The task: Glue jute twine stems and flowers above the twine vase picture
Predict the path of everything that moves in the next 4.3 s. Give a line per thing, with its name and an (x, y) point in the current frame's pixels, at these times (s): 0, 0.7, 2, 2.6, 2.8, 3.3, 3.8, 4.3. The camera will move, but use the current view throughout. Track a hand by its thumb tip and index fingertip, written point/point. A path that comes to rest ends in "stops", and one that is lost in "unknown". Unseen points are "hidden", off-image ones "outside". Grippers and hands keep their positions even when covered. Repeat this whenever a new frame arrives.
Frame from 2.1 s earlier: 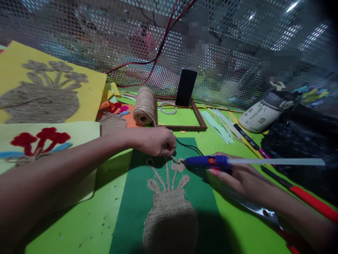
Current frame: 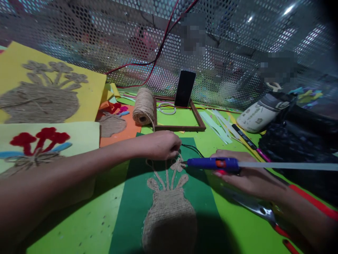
left hand: (176, 153)/(173, 155) (172, 155)/(171, 156) (178, 154)/(180, 158) (178, 154)/(179, 158) (178, 154)/(179, 158) (179, 156)/(178, 158) (177, 158)/(177, 160) (178, 158)/(177, 161)
right hand: (214, 171)/(213, 170) (210, 171)/(211, 171) stops

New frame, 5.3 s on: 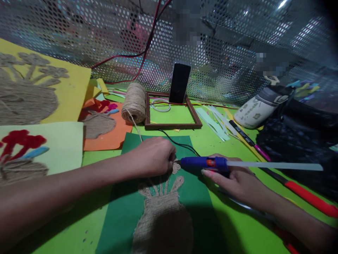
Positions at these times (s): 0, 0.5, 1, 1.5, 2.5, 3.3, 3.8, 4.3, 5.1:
blue hot glue gun: (204, 164) (205, 163) (205, 167) (208, 161) (205, 166) (208, 158) (204, 161) (209, 154) (204, 161)
left hand: (167, 164)/(167, 167) (167, 165)/(167, 168) (169, 163)/(167, 167) (168, 163)/(165, 170) (172, 162)/(169, 167) (170, 159)/(166, 167) (170, 160)/(167, 167) (171, 159)/(167, 167) (173, 158)/(168, 165)
right hand: (205, 172)/(208, 173) (205, 170)/(206, 171) (206, 176)/(204, 174) (207, 171)/(207, 170) (204, 175)/(205, 175) (206, 167)/(204, 170) (204, 169)/(203, 174) (207, 163)/(209, 171) (204, 168)/(205, 176)

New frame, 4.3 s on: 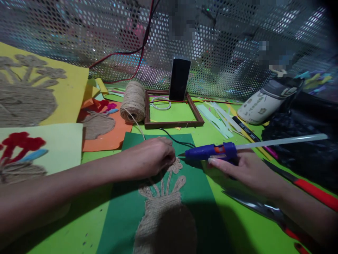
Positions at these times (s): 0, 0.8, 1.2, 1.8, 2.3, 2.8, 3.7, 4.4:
blue hot glue gun: (211, 152) (207, 159) (209, 158) (208, 164) (211, 165) (209, 166) (213, 164) (208, 166)
left hand: (172, 159)/(168, 166) (174, 157)/(169, 164) (173, 158)/(169, 165) (176, 156)/(173, 160) stops
right hand: (209, 162)/(212, 170) (206, 167)/(208, 175) (208, 165)/(208, 170) (208, 173)/(206, 172) (212, 174)/(208, 172) (208, 175)/(206, 174) (212, 173)/(208, 169) (209, 175)/(207, 173)

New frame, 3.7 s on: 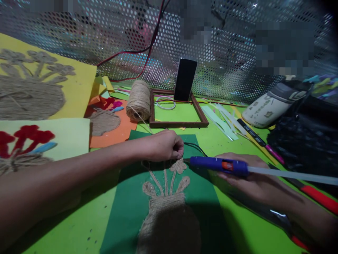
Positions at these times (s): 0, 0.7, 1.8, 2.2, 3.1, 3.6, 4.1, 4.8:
blue hot glue gun: (219, 165) (213, 167) (216, 167) (219, 167) (213, 166) (213, 168) stops
right hand: (217, 174)/(213, 171) (214, 177)/(212, 174) (219, 176)/(225, 178) (222, 176)/(219, 172) (213, 176)/(214, 174) (215, 177)/(218, 178) (216, 177)/(223, 181) (213, 177)/(214, 177)

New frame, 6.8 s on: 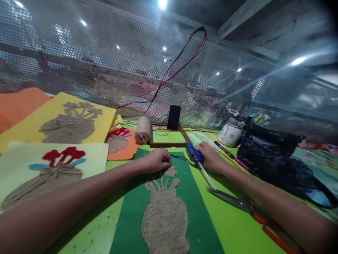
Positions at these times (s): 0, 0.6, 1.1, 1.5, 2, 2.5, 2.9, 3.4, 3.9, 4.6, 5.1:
scissors with red and yellow handles: (243, 205) (243, 205) (222, 191) (208, 183) (203, 182) (204, 181) (203, 180) (203, 180) (203, 180) (239, 196) (245, 208)
jute twine strand: (170, 167) (170, 166) (170, 166) (171, 166) (171, 167) (172, 167) (172, 167) (172, 167) (171, 165) (165, 155) (150, 133)
left hand: (168, 165)/(169, 167) (171, 164)/(169, 165) (170, 165)/(169, 166) (171, 166)/(170, 166) (171, 165)/(170, 167) (171, 166)/(170, 167) (171, 166)/(169, 168) (172, 166)/(170, 168) (172, 163)/(170, 165) (164, 157)/(167, 155) (150, 136)/(151, 132)
right hand: (198, 158)/(193, 150) (233, 179)/(226, 176) unknown

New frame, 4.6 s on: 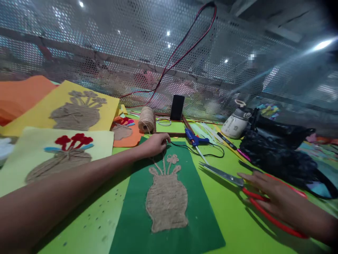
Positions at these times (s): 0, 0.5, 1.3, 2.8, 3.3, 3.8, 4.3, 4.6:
blue hot glue gun: (193, 139) (193, 139) (200, 133) (197, 152) (195, 151) stops
scissors with red and yellow handles: (238, 182) (242, 192) stops
jute twine strand: (167, 143) (153, 121) (152, 151) stops
left hand: (166, 145)/(170, 143) (153, 124)/(154, 121) (146, 152)/(150, 155) stops
right hand: (249, 193)/(238, 176) (227, 163)/(219, 158) (202, 136)/(199, 128) (202, 158)/(200, 159) (200, 158)/(196, 160) (200, 159)/(196, 160) (198, 157)/(197, 161) (198, 158)/(198, 162)

